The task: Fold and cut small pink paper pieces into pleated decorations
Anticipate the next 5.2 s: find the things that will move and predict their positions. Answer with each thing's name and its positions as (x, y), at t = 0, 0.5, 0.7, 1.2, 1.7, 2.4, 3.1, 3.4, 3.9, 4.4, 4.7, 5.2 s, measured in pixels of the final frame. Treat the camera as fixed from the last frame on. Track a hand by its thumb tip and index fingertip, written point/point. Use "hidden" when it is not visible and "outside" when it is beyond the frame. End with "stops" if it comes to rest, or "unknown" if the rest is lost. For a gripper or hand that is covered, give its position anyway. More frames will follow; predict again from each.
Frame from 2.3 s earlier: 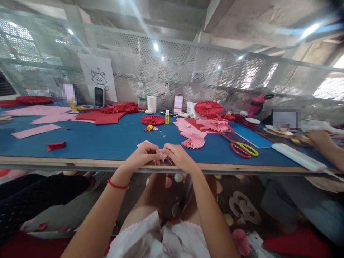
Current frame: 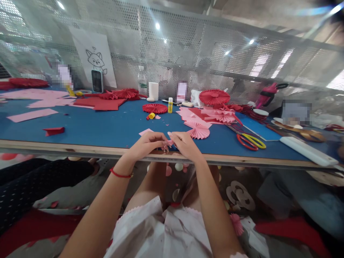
left hand: (170, 143)/(168, 147) (170, 141)/(167, 147) (173, 148)/(167, 151) (173, 148)/(165, 153) stops
right hand: (168, 133)/(178, 142) (166, 134)/(172, 142) (164, 138)/(172, 143) stops

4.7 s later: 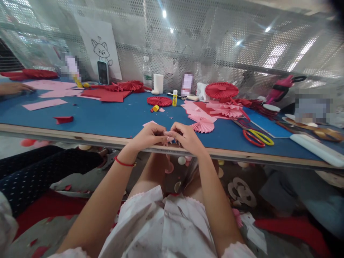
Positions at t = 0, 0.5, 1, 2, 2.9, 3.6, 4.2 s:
small folded pink paper: (169, 137) (170, 137) (169, 137) (169, 137) (169, 137) (170, 136) (170, 129)
left hand: (175, 140)/(166, 145) (176, 140)/(167, 145) (176, 140)/(167, 145) (175, 140)/(166, 145) (174, 139)/(164, 144) (176, 140)/(167, 144) (172, 134)/(168, 134)

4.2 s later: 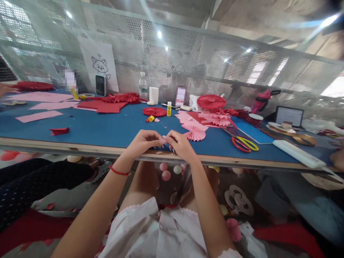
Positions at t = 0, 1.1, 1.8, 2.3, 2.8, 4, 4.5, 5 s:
left hand: (167, 143)/(163, 143) (162, 135)/(158, 141) (164, 137)/(159, 143) (163, 132)/(162, 144) (163, 137)/(162, 138) (164, 137)/(163, 141) (162, 134)/(163, 136) (164, 136)/(165, 139)
right hand: (164, 136)/(169, 143) (163, 142)/(163, 138) (163, 141)/(162, 140) (164, 138)/(164, 141) (166, 137)/(167, 141) (166, 133)/(170, 136) (168, 134)/(164, 133) (163, 136)/(162, 136)

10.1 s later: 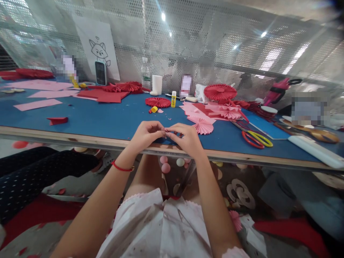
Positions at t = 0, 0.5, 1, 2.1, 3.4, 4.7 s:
small folded pink paper: (166, 131) (166, 131) (166, 132) (170, 130) (174, 159) (142, 153)
left hand: (168, 133)/(166, 134) (168, 131)/(166, 135) (169, 131)/(166, 135) (170, 131)/(168, 133) (173, 149)/(165, 168) (146, 146)/(145, 153)
right hand: (166, 133)/(163, 132) (167, 133)/(163, 133) (166, 134)/(163, 134) (174, 129)/(173, 130) (179, 149)/(174, 166) (219, 129)/(227, 122)

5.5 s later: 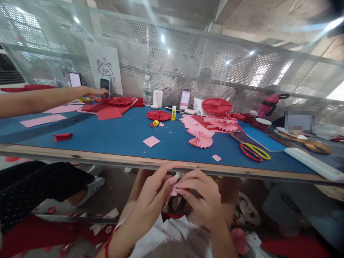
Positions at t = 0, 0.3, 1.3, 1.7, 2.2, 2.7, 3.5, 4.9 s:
small folded pink paper: (174, 191) (171, 194) (175, 203) (182, 200) (178, 196) (180, 190) (176, 189) (175, 201)
left hand: (176, 177)/(181, 167) (173, 176)/(179, 168) (178, 185)/(186, 176) (175, 202)/(187, 183) (171, 196)/(177, 176) (181, 181)/(173, 167) (177, 180)/(170, 191) (177, 187)/(171, 205)
right hand: (178, 188)/(175, 189) (174, 194)/(172, 189) (178, 202)/(176, 205) (187, 201)/(186, 204) (182, 191)/(174, 203) (182, 191)/(178, 201) (176, 192)/(173, 204) (183, 199)/(180, 208)

